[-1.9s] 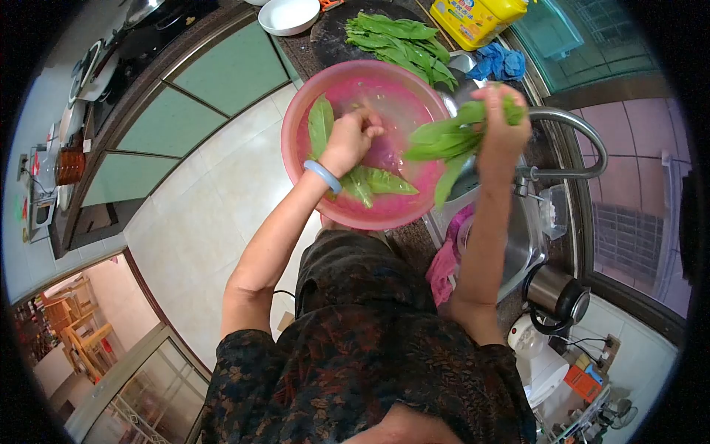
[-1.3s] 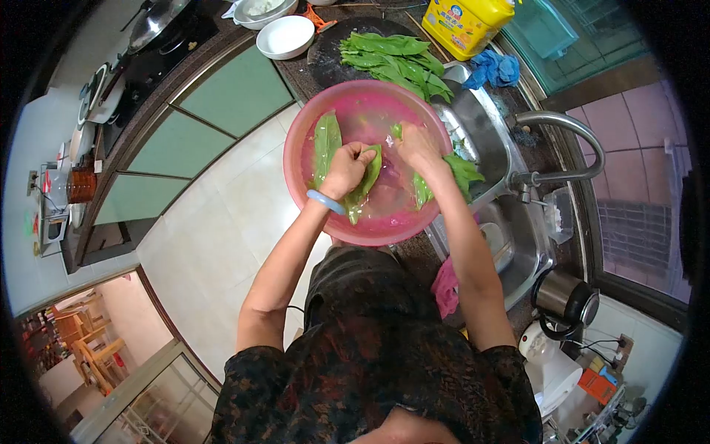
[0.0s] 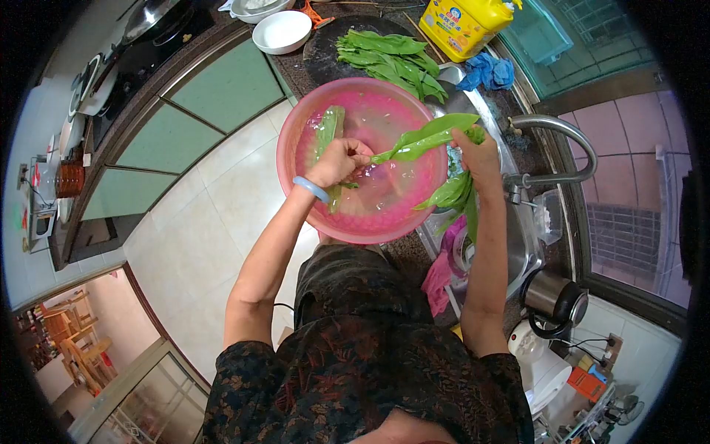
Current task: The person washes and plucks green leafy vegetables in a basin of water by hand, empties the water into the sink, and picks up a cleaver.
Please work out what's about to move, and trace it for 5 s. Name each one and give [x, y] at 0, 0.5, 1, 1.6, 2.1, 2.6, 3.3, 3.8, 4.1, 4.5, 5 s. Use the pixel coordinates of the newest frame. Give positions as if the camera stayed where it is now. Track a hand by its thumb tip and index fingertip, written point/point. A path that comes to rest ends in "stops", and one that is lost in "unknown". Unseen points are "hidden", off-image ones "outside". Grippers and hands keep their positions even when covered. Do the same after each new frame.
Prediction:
bunch of green leaves: [460, 183] [438, 170] [440, 164] [434, 165] [557, 173] [451, 123] [424, 150] [411, 167] [409, 168] [401, 166] [395, 167]
long green leaf: [328, 133] [328, 133] [328, 133] [328, 133] [328, 133] [328, 133] [327, 135] [348, 148] [351, 153] [360, 158] hidden
left hand: [365, 161]/[369, 161] [364, 159]/[368, 147] [367, 152]/[367, 138] [387, 136]/[384, 123] [364, 160]/[364, 151] [396, 198]/[402, 179] [325, 160]/[329, 147] [344, 150]/[341, 138] [343, 146]/[343, 137] [342, 149]/[344, 132] [349, 147]/[353, 130]
right hand: [453, 133]/[456, 133] [385, 161]/[376, 155] [386, 158]/[381, 149] [397, 126]/[398, 123] [629, 159]/[618, 149] [421, 107]/[426, 92] [356, 138]/[354, 121] [369, 152]/[373, 145] [363, 159]/[367, 147] [369, 154]/[370, 150] [361, 155]/[364, 145]

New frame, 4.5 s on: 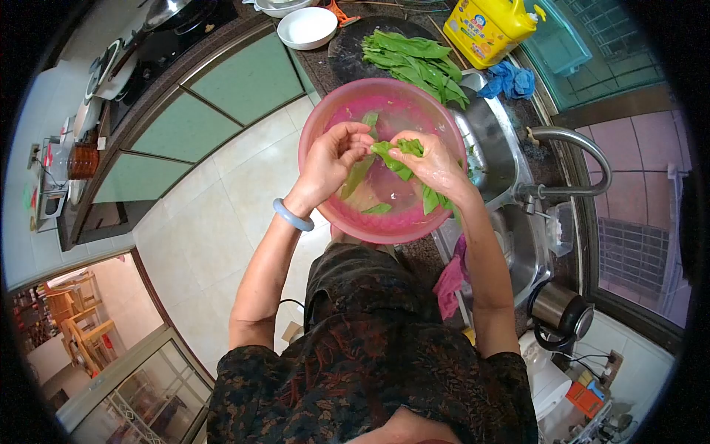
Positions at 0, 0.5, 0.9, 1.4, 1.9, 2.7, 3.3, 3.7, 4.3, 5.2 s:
bunch of green leaves: [424, 169] [418, 170] [432, 172] [483, 141] [450, 176] [424, 161] [425, 168] [431, 171] [432, 175] [488, 133]
slender green leaf: [358, 172] [358, 172] [358, 172] [358, 172] [373, 145] [382, 138] [385, 146] hidden hidden hidden
left hand: [367, 148]/[369, 131] [373, 147]/[379, 130] [377, 133]/[375, 116] [410, 206]/[405, 190] [341, 173]/[344, 166] [364, 142]/[366, 119] [373, 141]/[373, 123] [369, 149]/[368, 128] [373, 156]/[372, 134] [378, 190]/[377, 186]
right hand: [393, 155]/[393, 151] [385, 155]/[388, 146] [387, 146]/[394, 136] [520, 99]/[509, 98] [385, 151]/[386, 141] [391, 136]/[394, 132] [387, 147]/[391, 139] [387, 159]/[389, 149] [386, 166]/[385, 157] [487, 81]/[482, 84]

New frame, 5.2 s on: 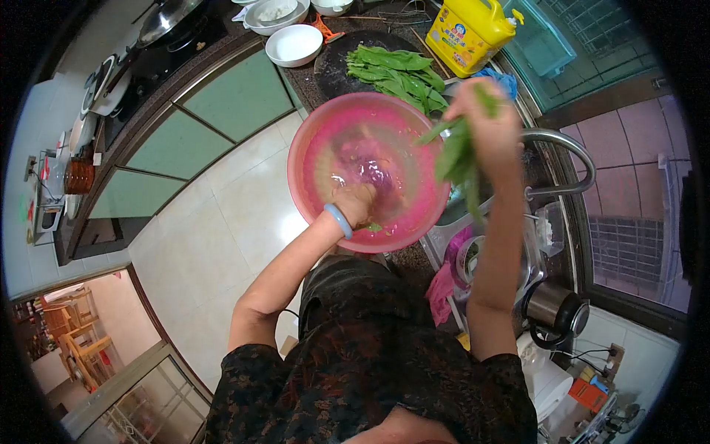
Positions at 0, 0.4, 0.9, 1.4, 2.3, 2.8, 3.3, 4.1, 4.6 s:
bunch of green leaves: [464, 139] [413, 181] [400, 159] [392, 182] [380, 162] [381, 147] [396, 169] [464, 94] [393, 69]
left hand: [365, 201]/[364, 197] [356, 158]/[359, 157] [384, 107]/[390, 107] [373, 124]/[390, 131] [372, 123]/[372, 121] [373, 99]/[384, 116] [378, 138]/[369, 109] [317, 161]/[314, 127] [301, 166]/[292, 168]
right hand: [460, 90]/[456, 92] [362, 138]/[367, 134] [390, 102]/[389, 100] [397, 115]/[389, 108] [376, 165]/[380, 153] [384, 168]/[395, 135] [388, 150]/[389, 135] [458, 77]/[455, 76] [354, 83]/[375, 55]

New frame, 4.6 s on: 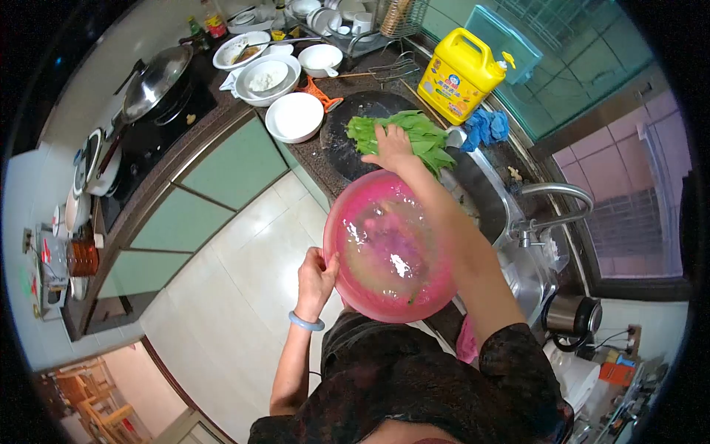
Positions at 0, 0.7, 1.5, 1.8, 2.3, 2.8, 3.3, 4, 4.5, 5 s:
pink plastic basin: [395, 245] [396, 246] [421, 246] [436, 246] [459, 250] [489, 240] [513, 220] [419, 200] [443, 215] [408, 414]
cleaver: hidden [458, 209] [448, 207] [459, 217] [469, 247] [486, 240] [491, 251] [466, 251] [484, 288] [398, 405]
left hand: [336, 256]/[327, 258] [335, 256]/[333, 259] [366, 261]/[367, 263] [386, 256]/[389, 258] [421, 251]/[422, 252] [477, 243]/[473, 249] [484, 255]/[482, 273] [363, 210]/[371, 204] [385, 224]/[379, 201] unknown
right hand: [365, 156]/[379, 123] [484, 236]/[483, 237] [437, 240]/[437, 237] [462, 242]/[462, 241] [475, 257]/[474, 247] [498, 254]/[494, 256] [501, 274]/[493, 271] [456, 292]/[465, 280] [463, 324]/[465, 319] unknown

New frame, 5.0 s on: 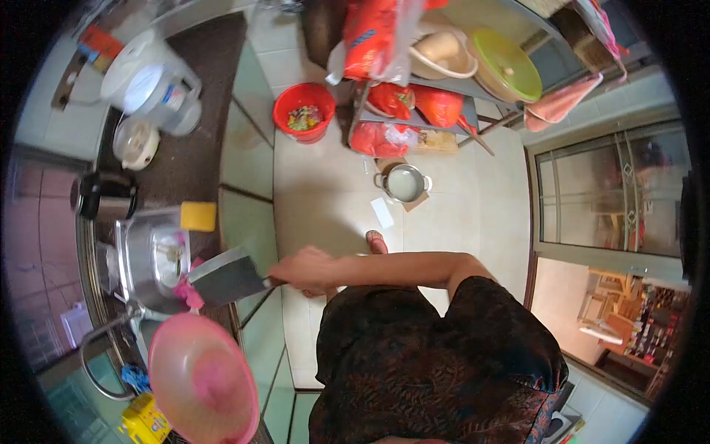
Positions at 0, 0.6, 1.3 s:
pink plastic basin: [272, 349] [474, 125] [446, 26]
cleaver: [291, 311] [468, 226] [438, 185]

